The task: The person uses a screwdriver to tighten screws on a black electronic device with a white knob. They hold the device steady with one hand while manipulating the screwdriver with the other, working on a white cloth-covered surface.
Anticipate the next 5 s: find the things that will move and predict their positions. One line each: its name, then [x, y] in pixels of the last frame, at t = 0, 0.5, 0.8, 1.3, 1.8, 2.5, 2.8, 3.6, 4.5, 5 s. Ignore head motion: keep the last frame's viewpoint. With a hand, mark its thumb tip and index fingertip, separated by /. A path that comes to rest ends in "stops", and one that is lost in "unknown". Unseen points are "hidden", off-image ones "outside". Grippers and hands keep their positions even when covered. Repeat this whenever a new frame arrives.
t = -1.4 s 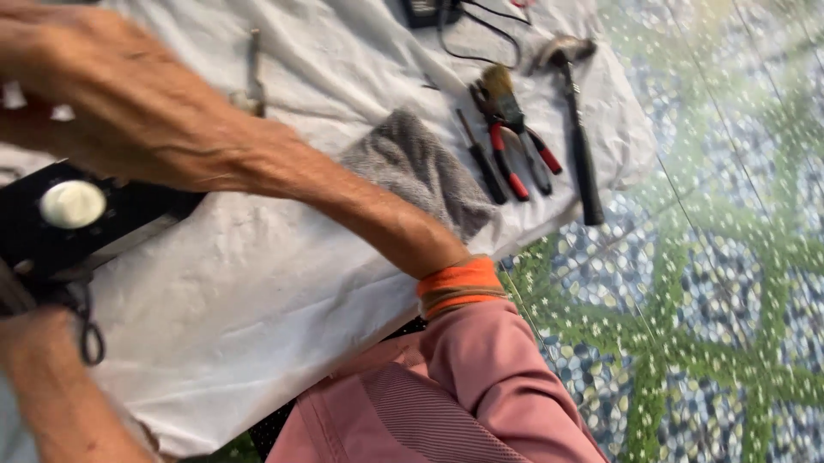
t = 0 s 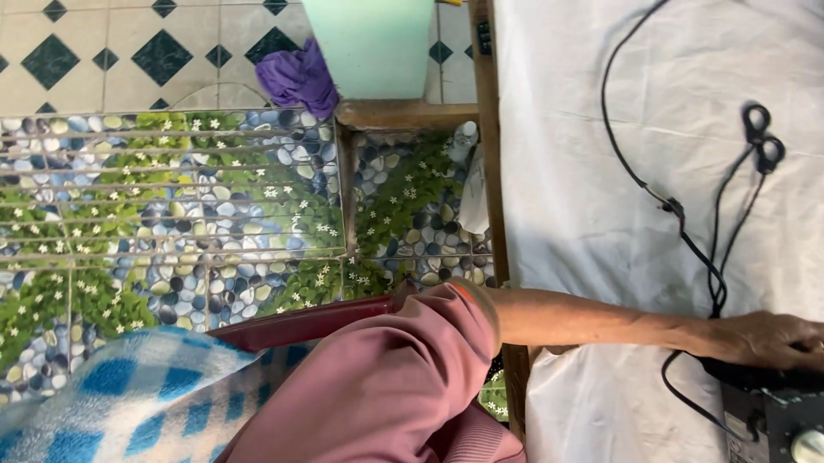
black device with white knob: [788, 427] [784, 400] [792, 436] outside outside outside outside [797, 418] outside outside
left hand: outside outside/[800, 349] outside outside outside outside outside outside outside outside

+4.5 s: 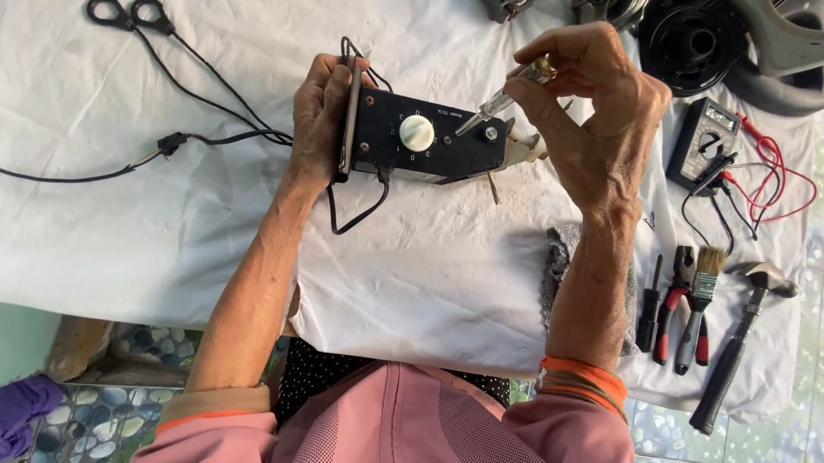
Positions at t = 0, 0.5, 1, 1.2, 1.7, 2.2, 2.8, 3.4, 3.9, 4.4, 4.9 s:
left hand: [343, 66]/[365, 69] [341, 66]/[365, 68] [340, 68]/[363, 68] [341, 69]/[363, 70] [340, 68]/[364, 68] [341, 67]/[364, 71] [342, 66]/[362, 84] stops

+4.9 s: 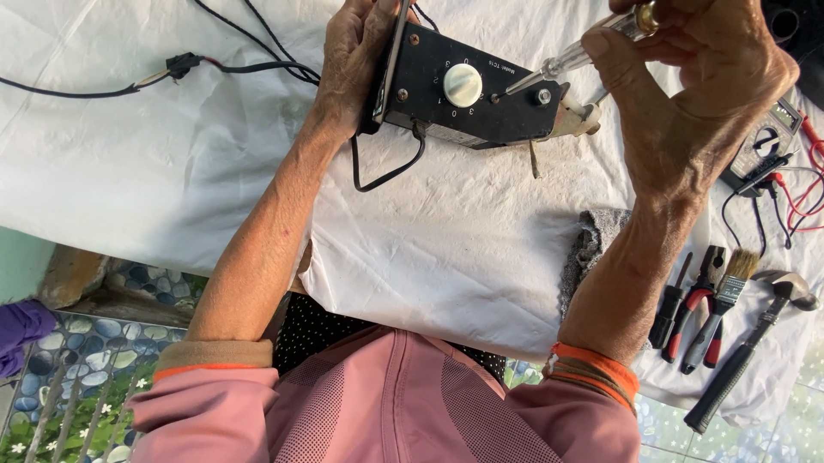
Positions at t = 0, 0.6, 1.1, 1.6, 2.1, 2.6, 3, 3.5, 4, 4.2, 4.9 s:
left hand: outside/[410, 28] outside/[406, 26] outside/[408, 27] outside/[406, 33] outside/[409, 25] outside/[409, 26] outside/[411, 16] outside/[408, 16] outside/[411, 7] outside/[406, 13] outside/[411, 4]
right hand: [588, 26]/[637, 8] [585, 25]/[634, 10] [585, 28]/[635, 11] [571, 31]/[636, 23] [576, 30]/[624, 8] [577, 28]/[631, 15] [566, 38]/[623, 25] [567, 32]/[608, 1] [568, 24]/[625, 32] [580, 35]/[638, 24] [589, 33]/[607, 13]

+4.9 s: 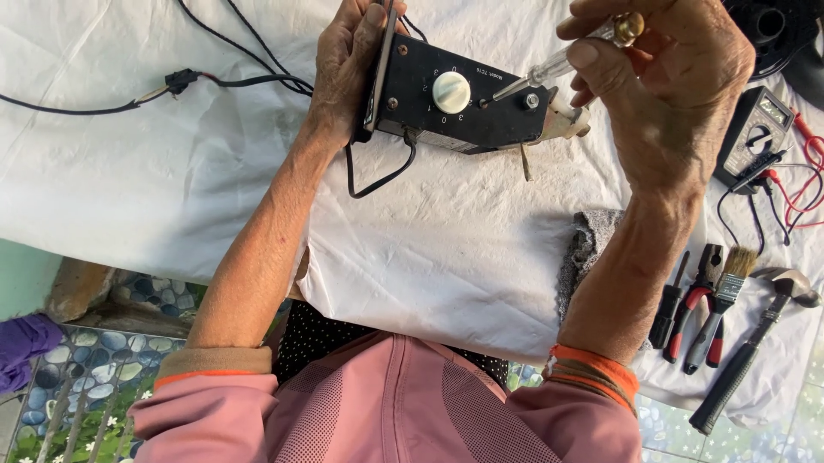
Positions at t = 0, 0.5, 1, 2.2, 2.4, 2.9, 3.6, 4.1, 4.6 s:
clear-handled tester screwdriver: [561, 64] [558, 58] [547, 62] outside [729, 92] [769, 52] [582, 41] [577, 44] [565, 47]
right hand: [568, 38]/[585, 18] [591, 19]/[594, 7] [542, 29]/[598, 20] outside outside outside outside [613, 3]/[595, 2] [604, 9]/outside

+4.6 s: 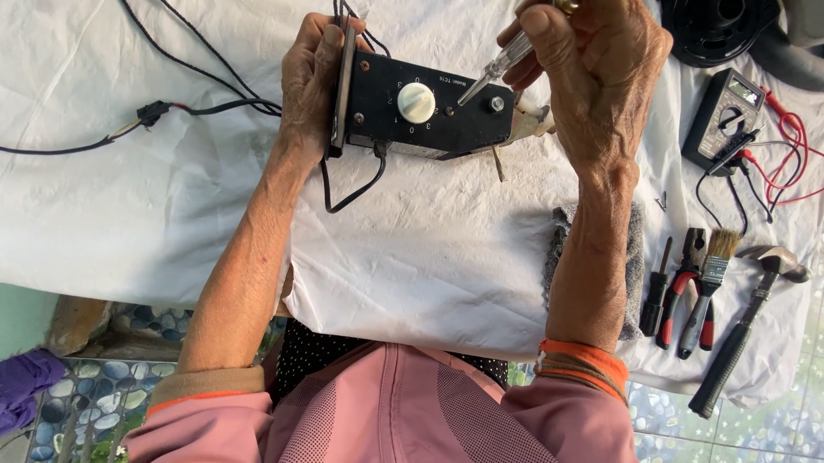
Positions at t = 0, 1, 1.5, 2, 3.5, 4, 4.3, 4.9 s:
right hand: [538, 19]/outside [518, 20]/[522, 21] [513, 23]/[521, 20] [514, 20]/[528, 16] [513, 16]/[528, 1] [513, 6]/outside [507, 14]/[542, 4] [496, 14]/[537, 2]

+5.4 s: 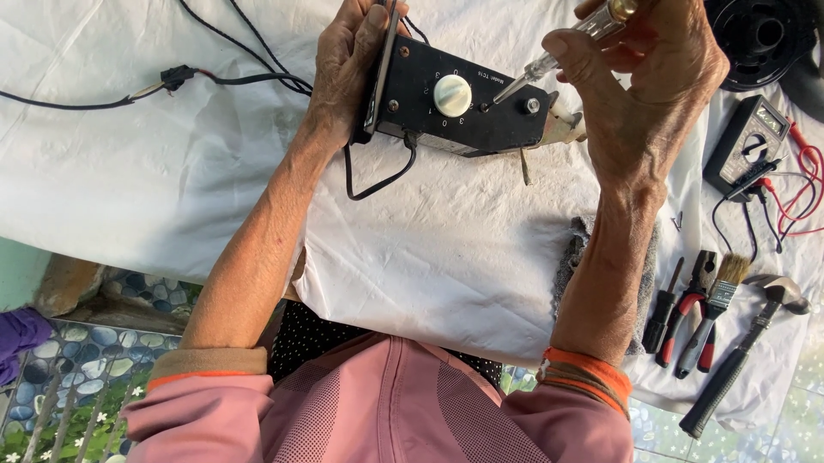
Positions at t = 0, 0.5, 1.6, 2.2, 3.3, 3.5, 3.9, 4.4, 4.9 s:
clear-handled tester screwdriver: [560, 53] [554, 58] outside outside outside outside outside [598, 80] [552, 81]
right hand: [550, 23]/[592, 20] [551, 27]/[590, 4] outside outside outside outside outside [637, 33]/outside [576, 53]/[596, 17]

